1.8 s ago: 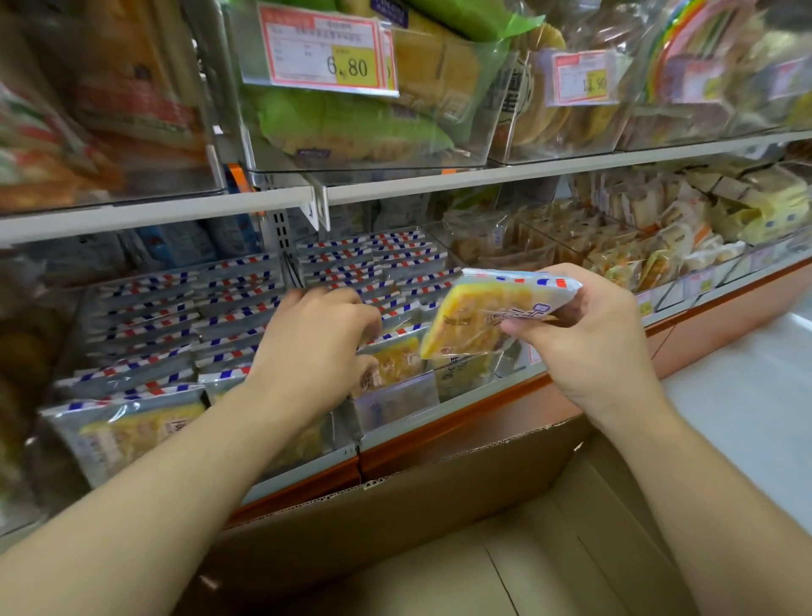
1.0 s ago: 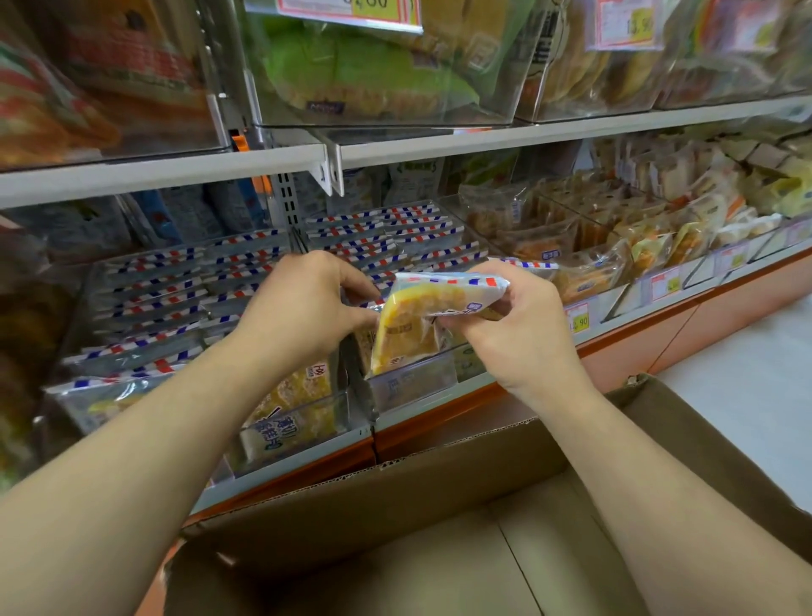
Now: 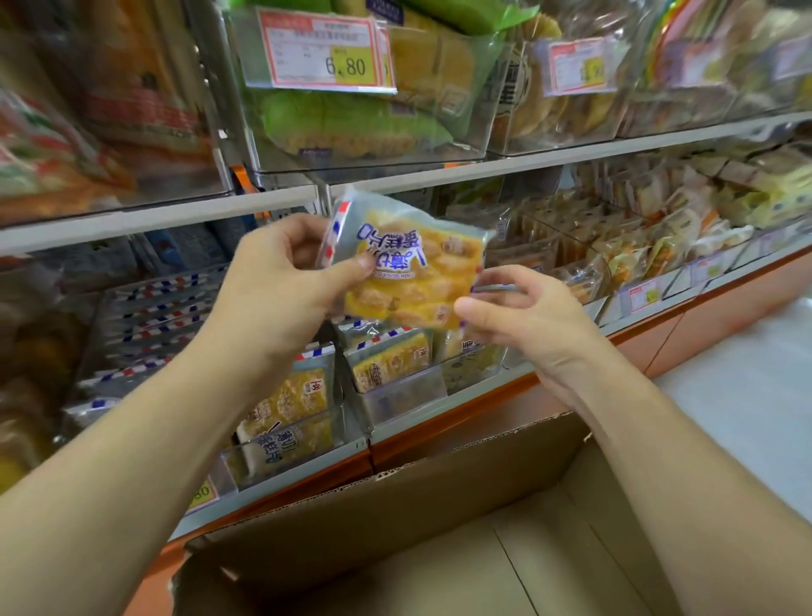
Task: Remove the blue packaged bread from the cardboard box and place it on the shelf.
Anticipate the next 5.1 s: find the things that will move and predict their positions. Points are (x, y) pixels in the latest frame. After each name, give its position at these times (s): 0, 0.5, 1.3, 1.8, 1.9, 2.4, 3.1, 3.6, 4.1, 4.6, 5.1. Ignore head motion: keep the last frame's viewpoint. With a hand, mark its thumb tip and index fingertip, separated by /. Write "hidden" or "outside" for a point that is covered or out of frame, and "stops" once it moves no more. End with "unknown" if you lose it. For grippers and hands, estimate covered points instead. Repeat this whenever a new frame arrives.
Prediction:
blue-edged packet of yellow bread: (409, 263) (462, 306) (411, 340) (412, 337) (407, 342) (406, 331) (396, 345) (381, 352) (400, 337) (283, 369) (280, 400)
left hand: (370, 264)/(357, 247) (385, 358)/(385, 325) (379, 323)/(389, 305) (389, 358)/(399, 323) (385, 356)/(387, 330) (393, 386)/(402, 320) (396, 358)/(388, 325) (390, 359)/(371, 337) (297, 402)/(301, 332) (264, 369)/(263, 343) (248, 363)/(262, 337)
right hand: (456, 311)/(467, 280) (491, 293)/(497, 267) (425, 317)/(421, 299) (423, 331)/(425, 288) (419, 340)/(422, 295) (417, 314)/(425, 293) (411, 329)/(405, 304) (391, 345)/(392, 328) (421, 325)/(411, 307) (304, 364)/(316, 336) (300, 393)/(287, 356)

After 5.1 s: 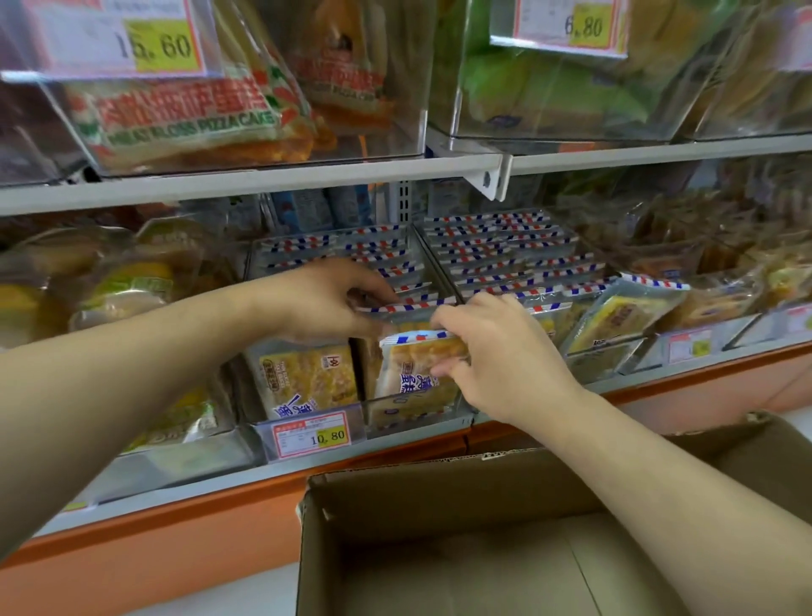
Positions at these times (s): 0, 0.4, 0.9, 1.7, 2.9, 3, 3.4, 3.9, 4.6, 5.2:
blue-edged packet of yellow bread: (416, 365) (417, 360) (400, 366) (410, 367) (398, 375) (405, 376) (401, 384) stops
left hand: (390, 325)/(399, 302) (415, 337)/(407, 303) (389, 338)/(383, 320) (406, 364)/(395, 320) (388, 358)/(382, 325) (400, 361)/(396, 331) (400, 373)/(402, 332) (400, 370)/(396, 335) (399, 372)/(396, 335) (402, 361)/(404, 310)
right hand: (435, 361)/(428, 324) (417, 365)/(417, 310) (408, 362)/(406, 323) (423, 365)/(419, 318) (407, 358)/(407, 326) (417, 359)/(417, 325) (412, 365)/(410, 337) (422, 362)/(419, 326) (419, 359)/(417, 331) (413, 348)/(416, 307)

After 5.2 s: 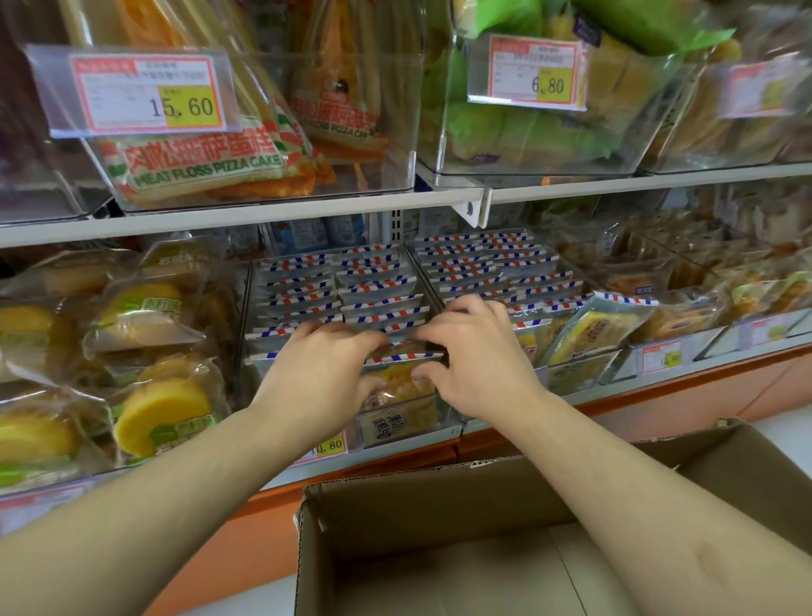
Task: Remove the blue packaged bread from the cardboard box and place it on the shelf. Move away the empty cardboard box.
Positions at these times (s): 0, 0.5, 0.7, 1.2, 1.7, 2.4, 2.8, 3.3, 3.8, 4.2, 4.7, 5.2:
blue-edged packet of yellow bread: (398, 395) (457, 403) stops
blue-edged packet of yellow bread: (596, 331) (597, 329) (589, 335) (577, 340) (582, 338) (568, 344) (571, 347) stops
open green cardboard box: (520, 541) (520, 541) (520, 541) (520, 541) (520, 541) (520, 541) (520, 541) (520, 541) (520, 541) (520, 541) (520, 541) outside
left hand: (393, 374)/(395, 326) (551, 328)/(558, 286) (568, 310)/(563, 294) (560, 292)/(562, 288) (565, 317)/(565, 309) (573, 323)/(564, 308) (581, 324)/(571, 321) (576, 327)/(567, 315) (575, 321)/(571, 306) (595, 370)/(593, 312) outside outside
right hand: (404, 362)/(406, 323) (615, 334)/(609, 275) (602, 328)/(595, 291) (579, 333)/(567, 302) (588, 329)/(589, 293) (573, 334)/(570, 308) (583, 334)/(578, 318) (584, 341)/(581, 314) (595, 318)/(594, 300) (638, 364)/(644, 306) outside outside

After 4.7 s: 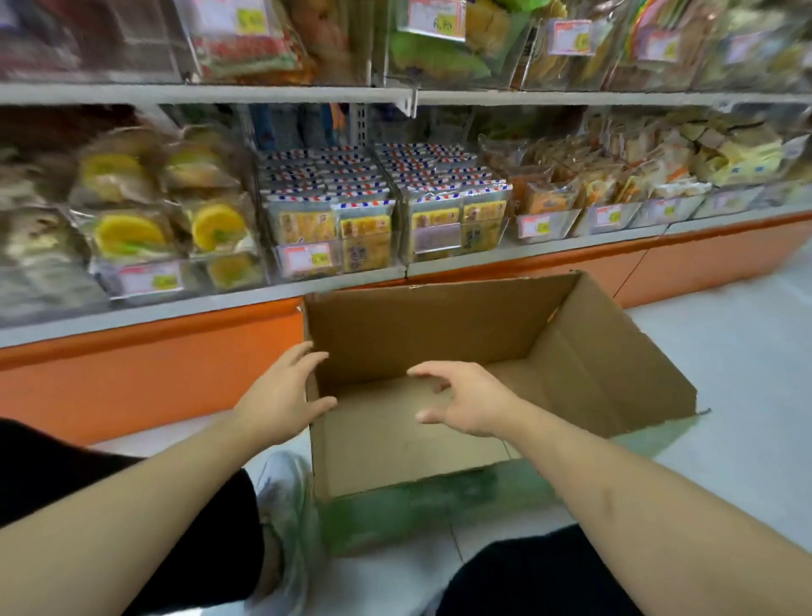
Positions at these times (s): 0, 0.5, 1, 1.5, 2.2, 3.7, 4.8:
open green cardboard box: (482, 404) (452, 391) (412, 390) (315, 395) outside hidden outside
left hand: (340, 397)/(327, 349) (284, 386)/(302, 345) (263, 396)/(286, 343) (97, 443)/(143, 370) unknown
right hand: (415, 415)/(407, 366) (354, 479)/(352, 469) (309, 491)/(298, 486) (202, 566)/(186, 571) unknown

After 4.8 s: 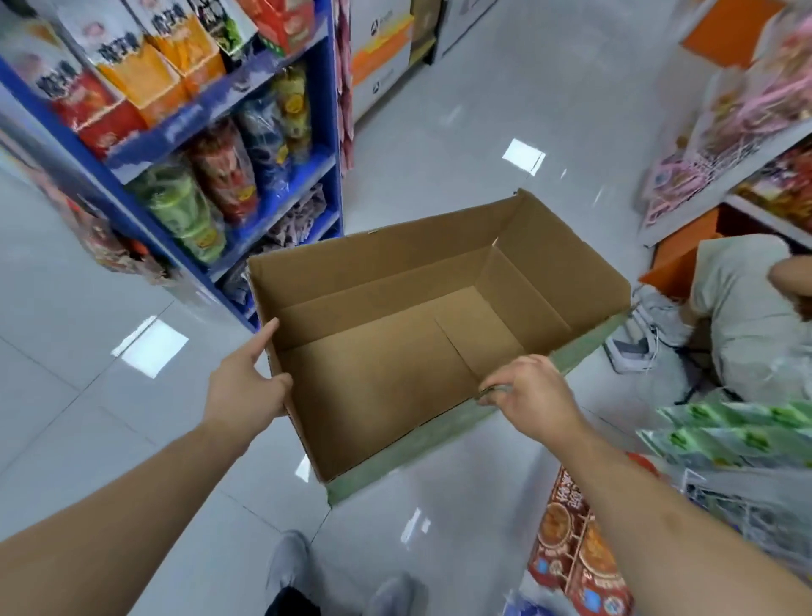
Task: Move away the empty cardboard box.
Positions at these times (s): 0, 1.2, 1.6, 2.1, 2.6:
open green cardboard box: (429, 345) (486, 58) (429, 45) (417, 86) (421, 102)
left hand: (285, 376)/(274, 314) (410, 89)/(395, 58) (371, 83)/(353, 54) (361, 136)/(339, 114) (358, 147)/(339, 124)
right hand: (483, 396)/(478, 389) (516, 95)/(517, 90) (459, 82)/(460, 81) (440, 119)/(446, 117) (433, 130)/(428, 127)

